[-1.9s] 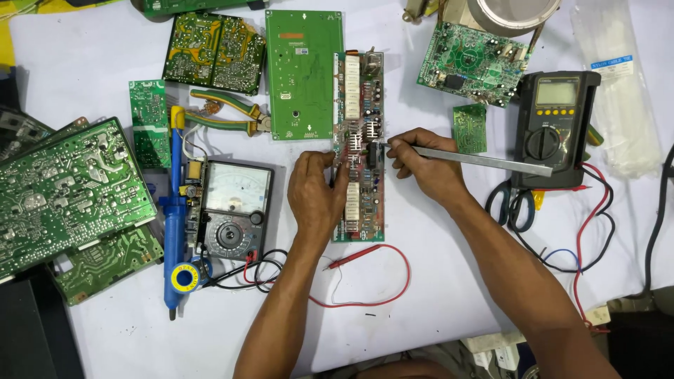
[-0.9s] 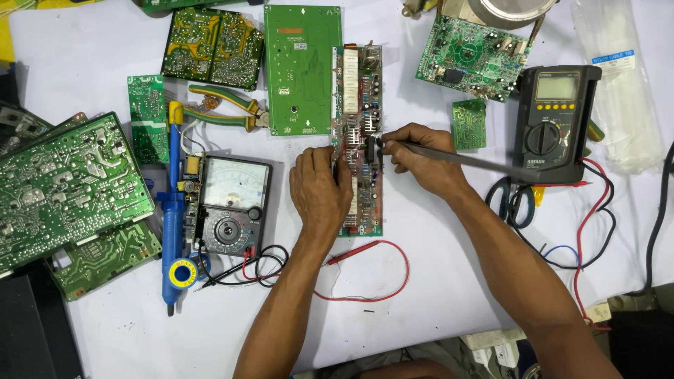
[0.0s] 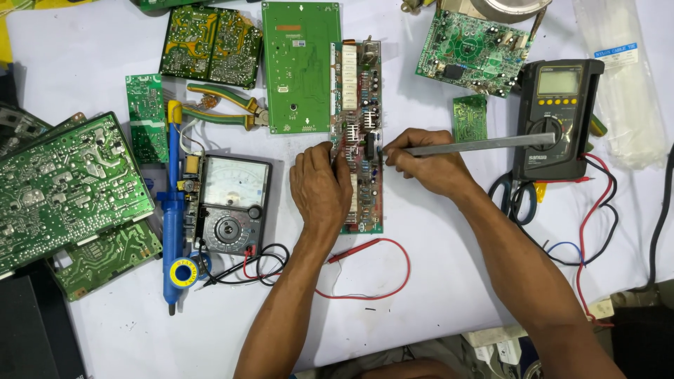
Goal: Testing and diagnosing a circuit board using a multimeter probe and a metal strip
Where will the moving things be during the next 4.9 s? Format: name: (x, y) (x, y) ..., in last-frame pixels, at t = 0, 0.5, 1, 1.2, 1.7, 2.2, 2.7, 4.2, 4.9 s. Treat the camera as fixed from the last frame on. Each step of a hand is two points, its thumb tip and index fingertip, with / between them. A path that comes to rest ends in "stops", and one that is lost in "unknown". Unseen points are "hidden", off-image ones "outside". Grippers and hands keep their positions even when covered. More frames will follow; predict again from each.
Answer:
long metal tweezers: (470, 146) (472, 142) (467, 158) (468, 162) (469, 150) (459, 153) (462, 154) (462, 170) (449, 197)
red multimeter probe: (354, 249) (354, 249) (354, 249) (354, 249) (354, 249) (354, 249) (354, 249) (348, 202) (323, 194)
left hand: (338, 153)/(330, 147) (337, 152)/(329, 146) (338, 152)/(329, 146) (338, 151)/(329, 146) (338, 151)/(329, 146) (338, 152)/(330, 147) (329, 152)/(325, 145) (363, 198)/(367, 186) (331, 182)/(339, 171)
right hand: (390, 156)/(386, 153) (392, 164)/(387, 161) (385, 169)/(379, 164) (384, 172)/(378, 169) (387, 173)/(385, 171) (384, 195)/(381, 192) (385, 188)/(383, 185) (383, 186)/(380, 181) (372, 198)/(369, 191)

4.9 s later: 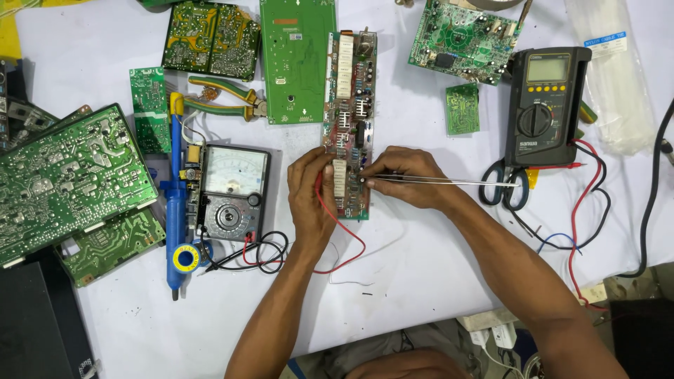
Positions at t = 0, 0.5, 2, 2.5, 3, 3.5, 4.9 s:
long metal tweezers: (442, 181) (431, 185) (450, 166) (448, 173) (454, 121) (452, 170) (446, 185)
red multimeter probe: (319, 179) (339, 183) (331, 174) (346, 171) (345, 168) (343, 168) (345, 174)
long narrow circuit board with heat sinks: (349, 126) (348, 125) (358, 131) (358, 130) (358, 129) (358, 131) (360, 137)
left hand: (327, 167)/(334, 157) (343, 173)/(338, 155) (349, 167)/(341, 154) (359, 165)/(356, 159) (360, 162)/(357, 156) (358, 163)/(354, 154) (362, 172)/(360, 164)
right hand: (367, 184)/(365, 178) (365, 163)/(365, 157) (379, 153)/(381, 156) (379, 160)/(376, 154) (379, 153)/(378, 151) (376, 157)/(377, 153) (383, 171)/(381, 168)

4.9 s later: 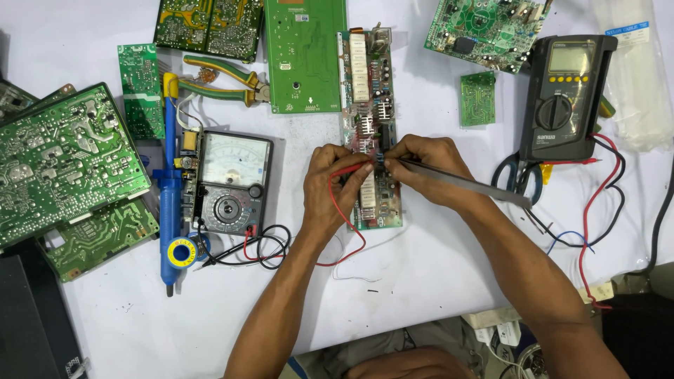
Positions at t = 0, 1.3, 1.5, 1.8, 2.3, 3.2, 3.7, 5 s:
long metal tweezers: (458, 181) (473, 154) (460, 168) (476, 152) (466, 170) (474, 159) (455, 184) (459, 185)

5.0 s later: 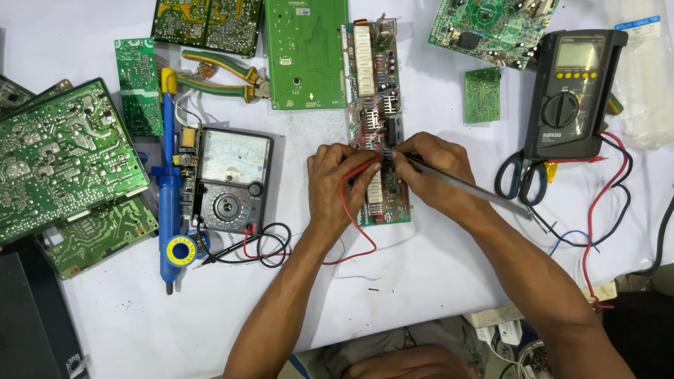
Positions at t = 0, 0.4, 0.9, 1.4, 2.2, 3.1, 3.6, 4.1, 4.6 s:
long metal tweezers: (461, 184) (462, 182) (462, 202) (463, 185) (444, 160) (444, 168) (424, 186) (462, 149) (452, 169)
red multimeter probe: (362, 166) (357, 163) (337, 179) (317, 167) (324, 156) (330, 157) stops
long narrow circuit board with heat sinks: (376, 122) (376, 122) (362, 130) (335, 119) (334, 115) (342, 117) (342, 118) stops
left hand: (379, 164)/(377, 154) (370, 158)/(367, 150) (357, 171)/(355, 165) (342, 163)/(340, 161) (345, 151)/(342, 144) (346, 153)/(345, 141) (349, 150)/(348, 140) (349, 154)/(349, 145) (352, 155)/(352, 145)
right hand: (396, 153)/(400, 150) (393, 156)/(397, 153) (378, 160)/(375, 157) (381, 172)/(380, 154) (366, 148)/(367, 139) (367, 144)/(370, 145) (362, 148)/(365, 146) (378, 148)/(379, 151) (372, 148)/(374, 148)

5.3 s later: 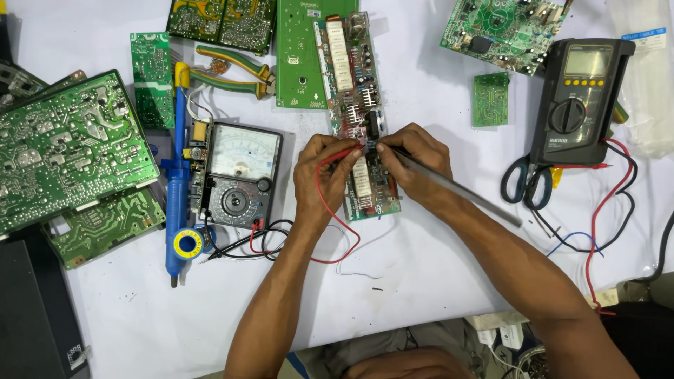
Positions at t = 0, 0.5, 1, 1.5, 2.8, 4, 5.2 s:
long metal tweezers: (452, 185) (453, 175) (454, 173) (462, 160) (453, 174) (462, 177) (458, 195)
red multimeter probe: (340, 155) (341, 158) (343, 158) (344, 156) (346, 160) (348, 165) (350, 167)
long narrow circuit board with heat sinks: (357, 116) (358, 117) (359, 116) (361, 118) (364, 124) (367, 130) (368, 132)
left hand: (360, 151)/(359, 141) (363, 156)/(361, 147) (364, 154)/(363, 145) (362, 152)/(362, 143) (368, 160)/(366, 151) (370, 168)/(370, 160) (370, 166)/(369, 157)
right hand: (381, 143)/(381, 144) (377, 148)/(380, 149) (380, 146)/(381, 149) (382, 143)/(383, 143) (384, 153)/(384, 153) (388, 165)/(387, 162) (390, 160)/(387, 159)

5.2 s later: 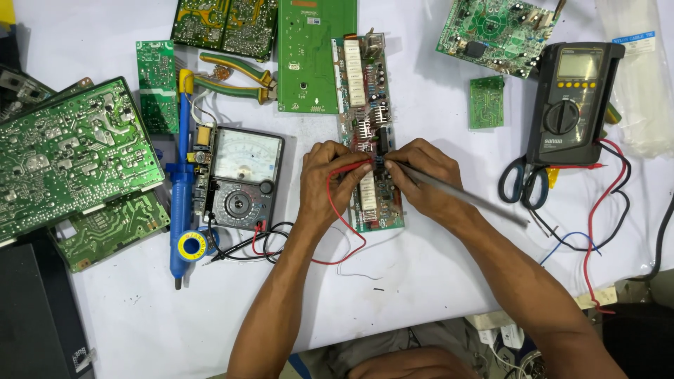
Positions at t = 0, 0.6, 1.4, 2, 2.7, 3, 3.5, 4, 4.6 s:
long metal tweezers: (457, 193) (463, 181) (478, 158) (442, 202) (468, 186) (477, 170) (464, 195) (472, 181) (449, 213)

